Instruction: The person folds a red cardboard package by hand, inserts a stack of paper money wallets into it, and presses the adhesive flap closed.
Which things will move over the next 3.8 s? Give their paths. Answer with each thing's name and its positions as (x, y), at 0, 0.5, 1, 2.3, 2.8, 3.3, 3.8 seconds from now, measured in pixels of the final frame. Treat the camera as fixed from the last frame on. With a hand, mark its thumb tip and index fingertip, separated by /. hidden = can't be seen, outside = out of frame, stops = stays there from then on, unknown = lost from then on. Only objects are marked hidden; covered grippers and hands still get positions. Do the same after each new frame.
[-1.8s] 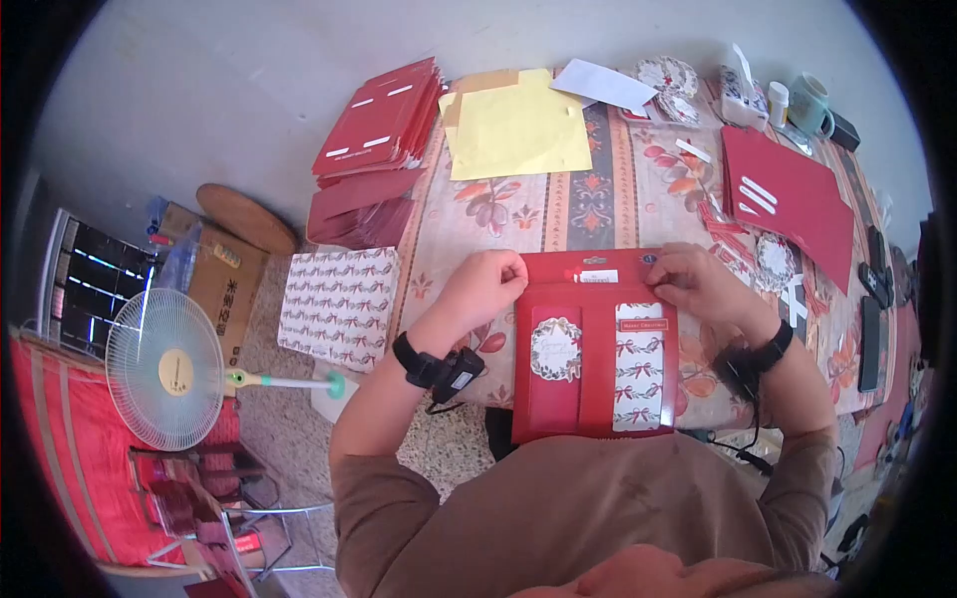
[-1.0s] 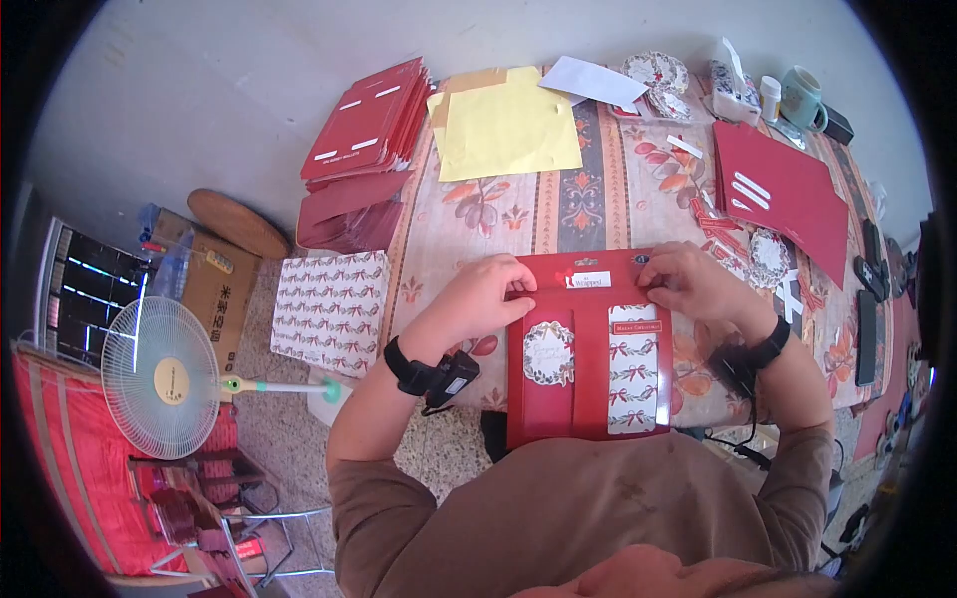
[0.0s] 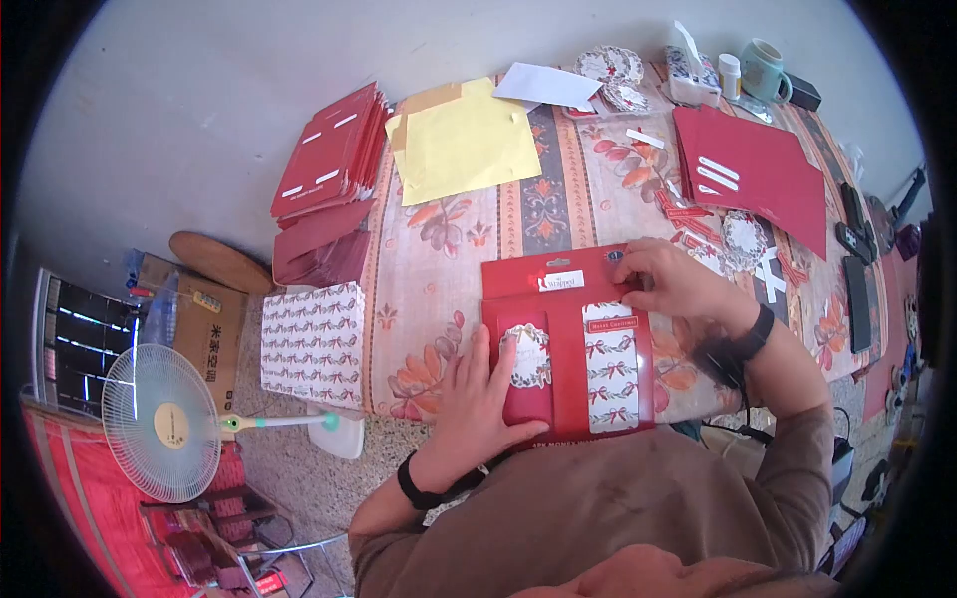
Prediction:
red cardboard package of money wallets: (568, 344) (524, 298) (515, 288) (509, 285) (506, 280) (509, 290) (515, 293)
left hand: (537, 427)/(509, 337) (444, 310)/(421, 255) (528, 322)/(530, 297) (546, 307)/(555, 292) (540, 310)/(554, 294) (499, 247)/(506, 233) (513, 238)/(529, 232)
right hand: (631, 305)/(626, 287) (612, 286)/(607, 282) (585, 319)/(584, 315) (587, 319)/(588, 309) (588, 322)/(564, 301) (588, 321)/(560, 274) (570, 293)/(556, 265)

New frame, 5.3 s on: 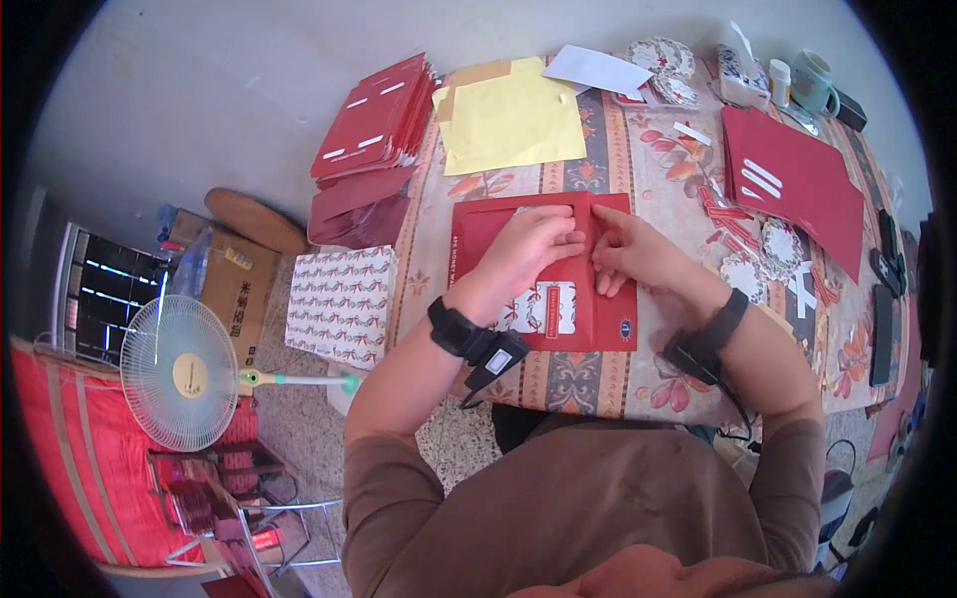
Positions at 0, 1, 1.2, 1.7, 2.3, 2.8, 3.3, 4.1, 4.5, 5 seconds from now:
red cardboard package of money wallets: (544, 272) (570, 315) (568, 318) (557, 296) (547, 306) (540, 328) (573, 380) (590, 375) (554, 339) (561, 330)
left hand: (568, 218)/(580, 213) (463, 283)/(434, 253) (534, 261)/(516, 227) (517, 216)/(528, 218) (467, 347)/(434, 297) (502, 373)/(470, 354) (522, 417)/(492, 423) (521, 425)/(501, 426) (490, 372)/(446, 322) (578, 374)/(575, 338)
right hand: (595, 258)/(598, 210) (639, 315)/(638, 292) (637, 317)/(635, 297) (641, 307)/(632, 266) (630, 298)/(620, 255) (643, 331)/(631, 297) (652, 363)/(649, 352) (685, 402)/(660, 359) (663, 389)/(644, 339) (665, 387)/(642, 340)

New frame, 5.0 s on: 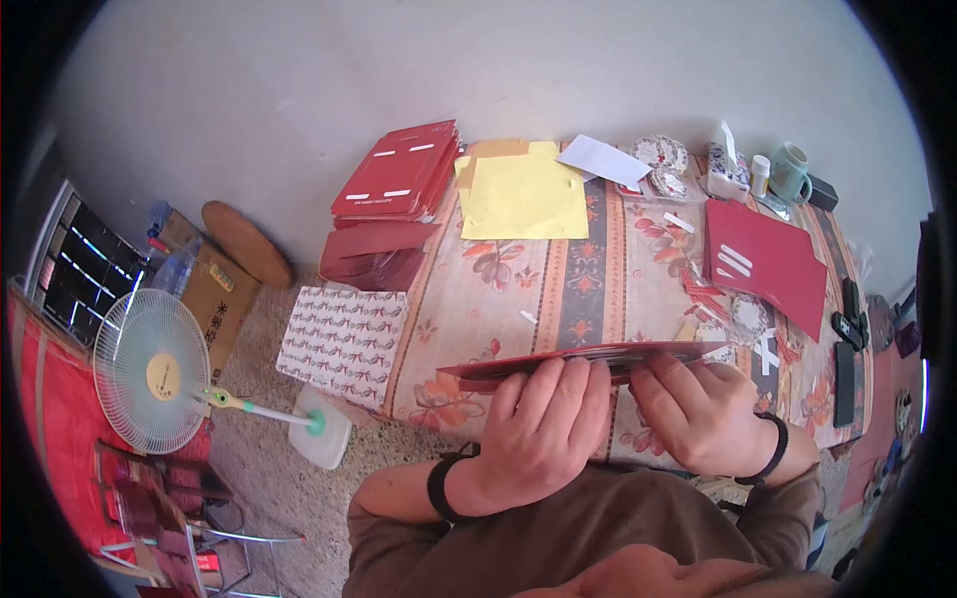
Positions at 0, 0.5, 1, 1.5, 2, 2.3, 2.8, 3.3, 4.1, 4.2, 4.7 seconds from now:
red cardboard package of money wallets: (583, 363) (592, 370) (592, 378) (592, 380) (586, 369) (584, 369) (587, 375) (582, 386) (584, 362) (584, 360) (584, 352)
left hand: (593, 400)/(597, 367) (600, 403)/(602, 375) (604, 416)/(603, 391) (610, 423)/(603, 395) (601, 404)/(603, 366) (602, 402)/(602, 379) (595, 415)/(591, 381) (521, 419)/(519, 401) (535, 396)/(536, 368) (552, 398)/(548, 366) (575, 398)/(579, 364)
right hand: (660, 408)/(646, 368) (694, 415)/(683, 378) (693, 418)/(677, 383) (684, 423)/(679, 400) (696, 414)/(673, 377) (693, 417)/(670, 372) (691, 415)/(669, 370) (689, 412)/(670, 374) (685, 402)/(669, 357) stops

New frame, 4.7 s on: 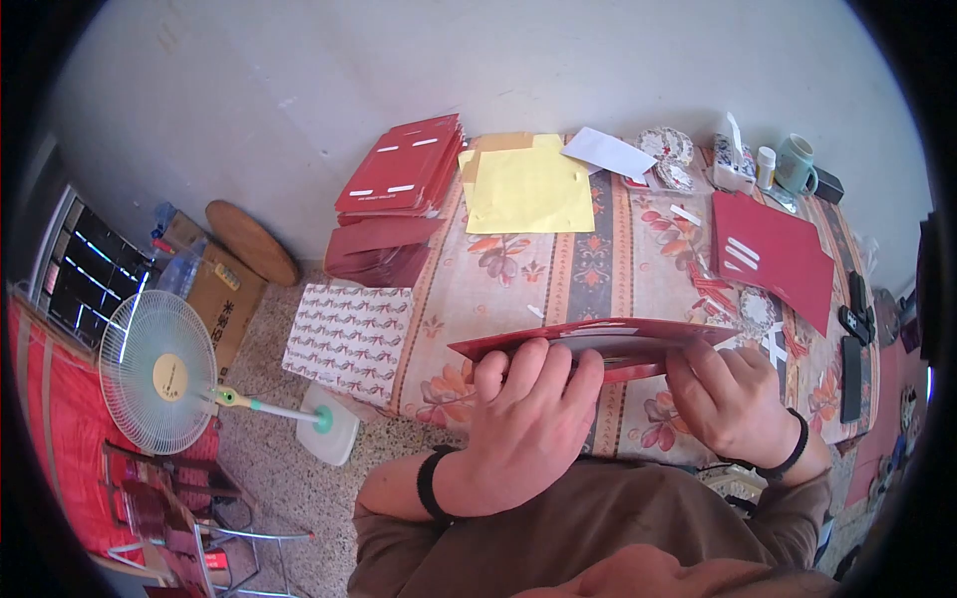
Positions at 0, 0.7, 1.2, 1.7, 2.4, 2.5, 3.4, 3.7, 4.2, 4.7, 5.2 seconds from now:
red cardboard package of money wallets: (592, 348) (593, 348) (591, 343) (588, 351) (582, 363) (585, 359) (585, 371) (589, 375) (590, 377) (597, 381) (597, 381)
left hand: (583, 394)/(587, 361) (591, 395)/(596, 364) (588, 391)/(591, 366) (595, 397)/(594, 373) (481, 390)/(465, 355) (480, 387)/(461, 358) (487, 379)/(482, 365) (502, 383)/(503, 372) (516, 393)/(510, 381) (537, 418)/(525, 395) (526, 409)/(519, 389)
right hand: (693, 400)/(679, 353) (688, 403)/(673, 353) (683, 401)/(668, 350) (647, 407)/(631, 361) (663, 405)/(632, 352) (665, 402)/(633, 351) (652, 406)/(632, 357) (654, 401)/(640, 356) (656, 417)/(639, 370) (665, 418)/(646, 377) (662, 415)/(646, 378)

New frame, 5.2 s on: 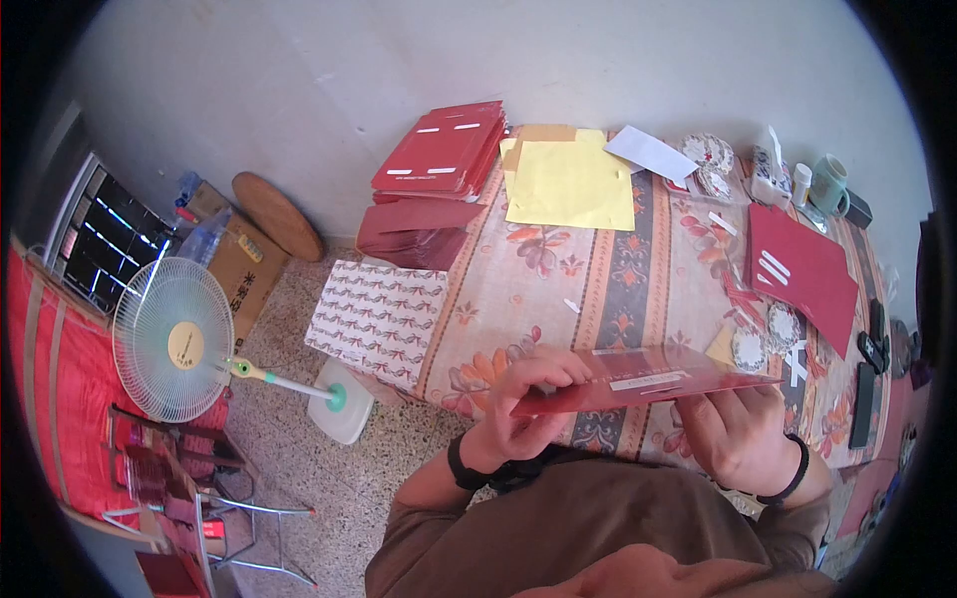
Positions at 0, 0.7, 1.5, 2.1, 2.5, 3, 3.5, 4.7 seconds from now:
red cardboard package of money wallets: (640, 381) (637, 371) (641, 375) (640, 373) (641, 342) (650, 291) (670, 289) (671, 292)
left hand: (569, 404)/(563, 384) (562, 387)/(569, 358) (565, 395)/(572, 368) (565, 394)/(571, 364) (568, 345)/(571, 319) (603, 284)/(615, 264) (651, 288)/(653, 271) (652, 300)/(648, 290)
right hand: (696, 420)/(687, 381) (682, 402)/(686, 385) (701, 416)/(690, 372) (693, 417)/(687, 371) (702, 379)/(696, 347) (696, 299)/(696, 282) (737, 297)/(729, 280) (742, 327)/(739, 315)

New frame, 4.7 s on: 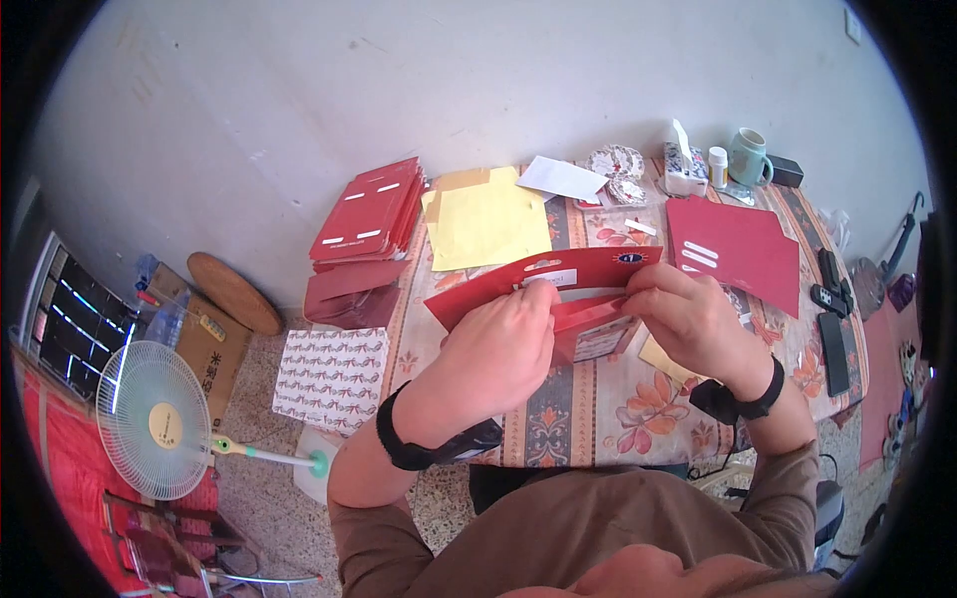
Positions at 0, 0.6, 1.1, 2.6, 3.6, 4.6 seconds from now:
left hand: (544, 317)/(541, 310) (550, 323)/(547, 312) (553, 314)/(562, 292) (550, 345)/(559, 326) (562, 363)/(562, 330) (559, 356)/(561, 328)
right hand: (646, 321)/(635, 311) (647, 325)/(637, 308) (651, 321)/(638, 309) (627, 347)/(619, 311) stops

